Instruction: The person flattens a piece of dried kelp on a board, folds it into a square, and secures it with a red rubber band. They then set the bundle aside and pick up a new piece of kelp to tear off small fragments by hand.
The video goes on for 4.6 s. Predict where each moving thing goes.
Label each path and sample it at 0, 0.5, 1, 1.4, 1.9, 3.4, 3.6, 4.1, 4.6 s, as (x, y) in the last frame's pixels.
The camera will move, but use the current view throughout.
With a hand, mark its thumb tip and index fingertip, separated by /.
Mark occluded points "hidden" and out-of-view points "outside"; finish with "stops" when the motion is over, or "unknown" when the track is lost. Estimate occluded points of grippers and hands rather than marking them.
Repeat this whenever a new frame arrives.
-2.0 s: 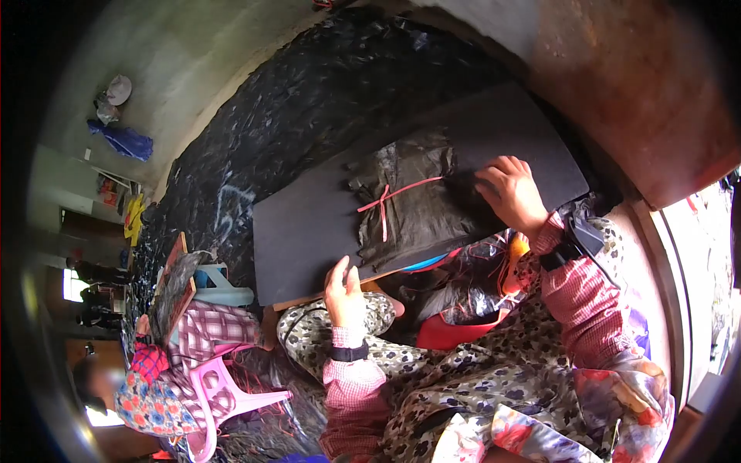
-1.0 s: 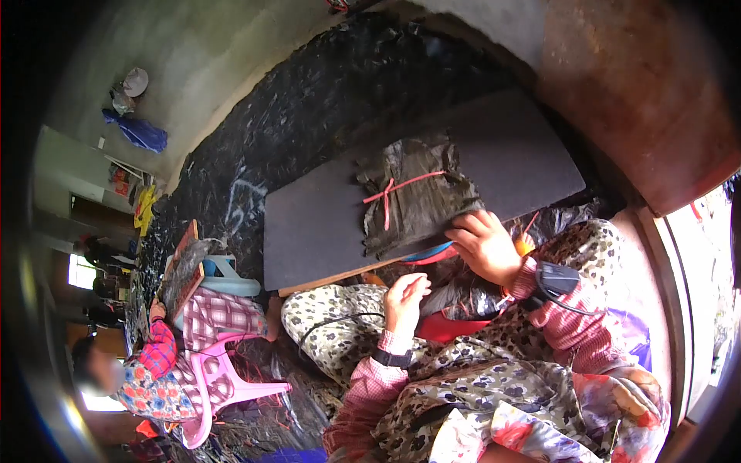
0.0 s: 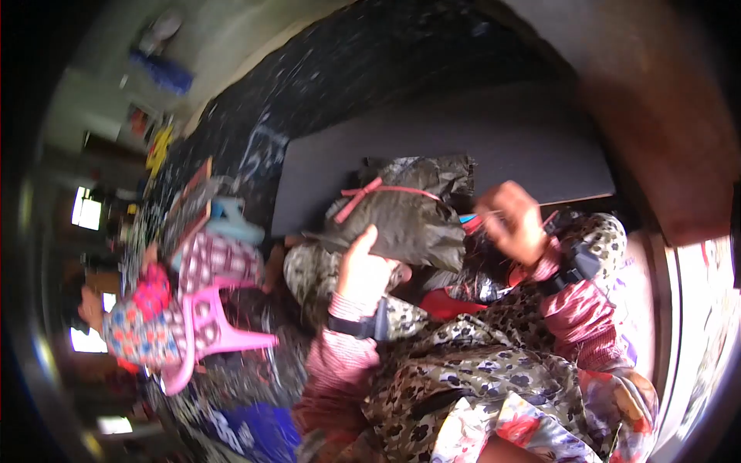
folded kelp bundle tied with red band: (399, 214) (236, 430) (345, 446) (384, 398) stops
long wide kelp sheet with ruffled edges: hidden hidden hidden hidden hidden hidden (289, 279) (272, 289) (190, 310)
left hand: (367, 238)/(387, 237) (241, 432)/(240, 421) (360, 443)/(364, 438) (371, 392)/(367, 389) (368, 429)/(369, 428) (314, 308)/(313, 305) (308, 297)/(304, 292) (248, 292)/(243, 289) (99, 287)/(94, 281)
right hand: (483, 214)/(482, 207) (486, 188)/(482, 181) (472, 188)/(470, 177) (456, 226)/(456, 214) (437, 240)/(436, 229) (439, 274)/(434, 263) (452, 268)/(451, 258) (463, 269)/(460, 263) (429, 255)/(423, 249)

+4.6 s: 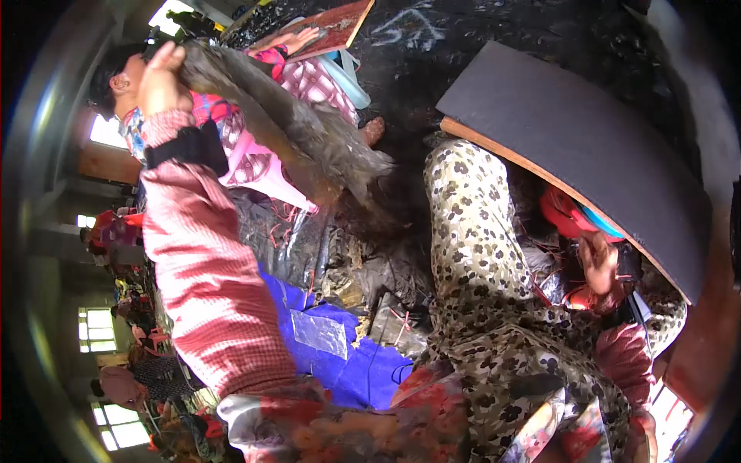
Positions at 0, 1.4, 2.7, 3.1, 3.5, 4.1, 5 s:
long wide kelp sheet with ruffled edges: (295, 133) (685, 198) (607, 161) (601, 157) (600, 154) (590, 155) (625, 184)
left hand: (180, 48)/(174, 41) (566, 158)/(576, 120) (583, 169)/(586, 155) (598, 170)/(593, 155) (600, 157)/(595, 143) outside (513, 63)/(509, 53)

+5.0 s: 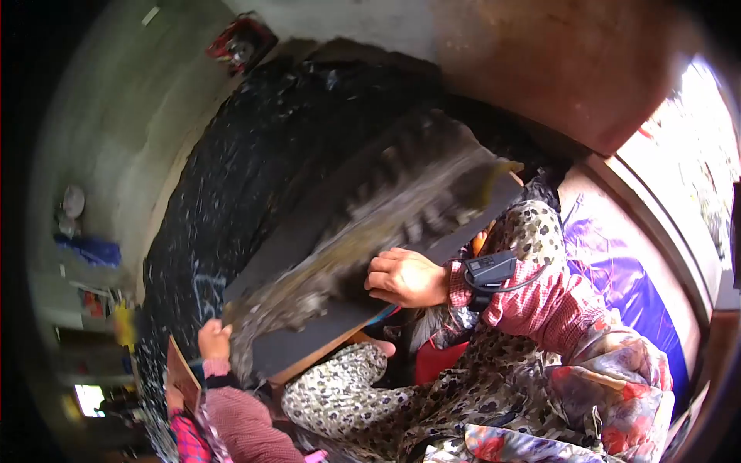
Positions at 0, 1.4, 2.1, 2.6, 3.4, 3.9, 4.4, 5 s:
long wide kelp sheet with ruffled edges: (370, 226) (337, 266) (364, 237) (369, 233) (370, 238) (384, 226) (391, 226) (368, 239)
left hand: (229, 329)/(219, 334) (231, 364)/(232, 364) (290, 351)/(282, 331) (313, 347)/(306, 327) (435, 260)/(431, 246) (438, 252)/(438, 243) (430, 259)/(430, 252) (304, 330)/(291, 312)
right hand: (377, 296)/(373, 286) (395, 248)/(384, 239) (464, 204)/(451, 182) (475, 180)/(476, 171) (447, 142)/(443, 133) (477, 140)/(476, 134) (510, 161)/(511, 155) (472, 222)/(463, 207)

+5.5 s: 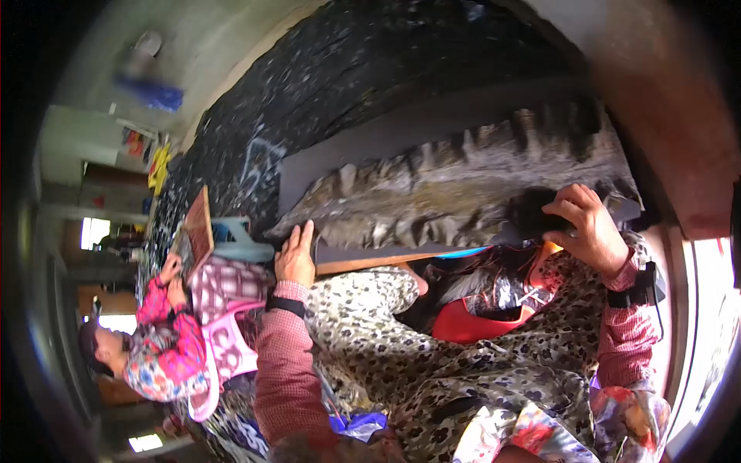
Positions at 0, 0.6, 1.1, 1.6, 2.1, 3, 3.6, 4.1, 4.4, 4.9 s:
long wide kelp sheet with ruffled edges: (452, 185) (447, 155) stops
crumpled ragged kelp strip: hidden hidden hidden hidden (323, 342) (238, 365) (431, 285) (427, 302) (494, 283) (398, 287)
left hand: (302, 253)/(307, 223) (231, 380)/(223, 369) (375, 407)/(374, 403) (369, 364)/(370, 364) (353, 352)/(352, 347) (244, 413)/(245, 409) (420, 324)/(429, 306) (242, 314)/(260, 298) (369, 315)/(390, 310) (403, 300)/(406, 290)
right hand: (554, 238)/(553, 214) (515, 247)/(511, 234) (458, 320)/(453, 313) (456, 315)/(451, 310) (461, 317)/(459, 313) (374, 354)/(369, 349) (489, 249)/(453, 246) (626, 224)/(598, 217) (681, 209)/(660, 192) (444, 330)/(440, 290)

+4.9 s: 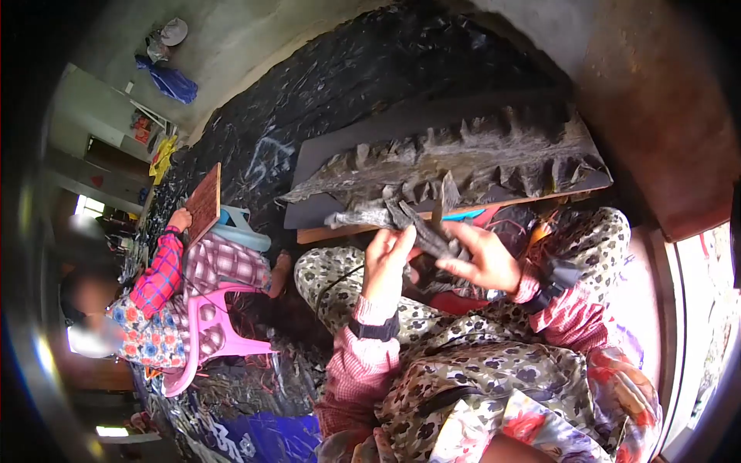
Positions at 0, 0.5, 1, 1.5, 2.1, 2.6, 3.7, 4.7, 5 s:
crumpled ragged kelp strip: (405, 220) (406, 219) (416, 225) (438, 207) (437, 229) (467, 234) (458, 200) (399, 223) (390, 244)
left hand: (409, 232)/(411, 229) (433, 236)/(427, 244) (442, 240)/(443, 256) (438, 252)/(436, 254) (420, 239)/(421, 242) (447, 253)/(448, 243) (440, 241)/(440, 244) (350, 234)/(346, 214) (341, 236)/(337, 217)
right hand: (447, 265)/(444, 226) (450, 258)/(461, 238) (464, 240)/(468, 229) (489, 211)/(495, 215) (495, 197)/(497, 197) (485, 198)/(491, 205) (505, 170)/(495, 174) (520, 184)/(515, 189) (512, 185)/(507, 190)

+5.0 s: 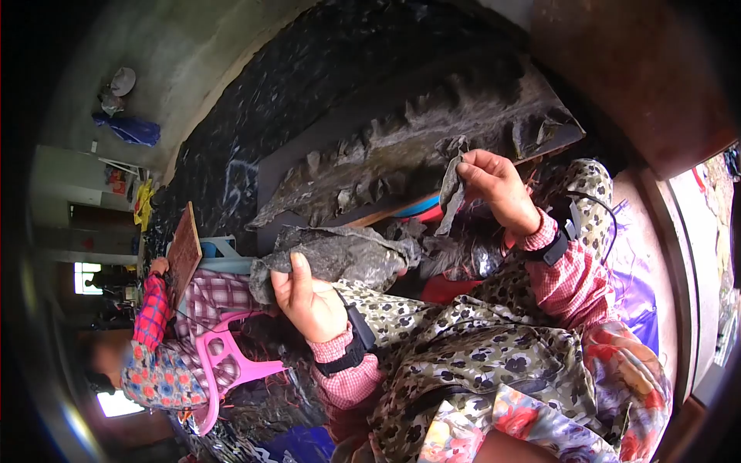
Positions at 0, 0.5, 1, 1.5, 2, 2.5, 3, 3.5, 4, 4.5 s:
crumpled ragged kelp strip: (342, 257) (315, 255) (333, 245) (343, 239) (373, 196) (378, 215) (332, 246) (384, 234) (389, 238) (367, 230)
small kelp fragment: (450, 191) (357, 152) stops
left hand: (290, 261)/(283, 243) (279, 263)/(266, 243) (307, 257)/(298, 238) (348, 270)/(331, 246) (404, 254)/(403, 250) (390, 256)/(390, 249) (354, 255)/(349, 241) (332, 269)/(334, 261) (398, 261)/(390, 245) (348, 245)/(340, 232)
right hand: (462, 164)/(458, 170) (384, 207)/(381, 190) (395, 241)/(379, 218) (408, 215)/(410, 227) (410, 206)/(411, 204) (413, 193)/(413, 200) (412, 235)/(414, 223) (434, 197)/(428, 203) (421, 205)/(418, 211) (412, 205)/(411, 210)

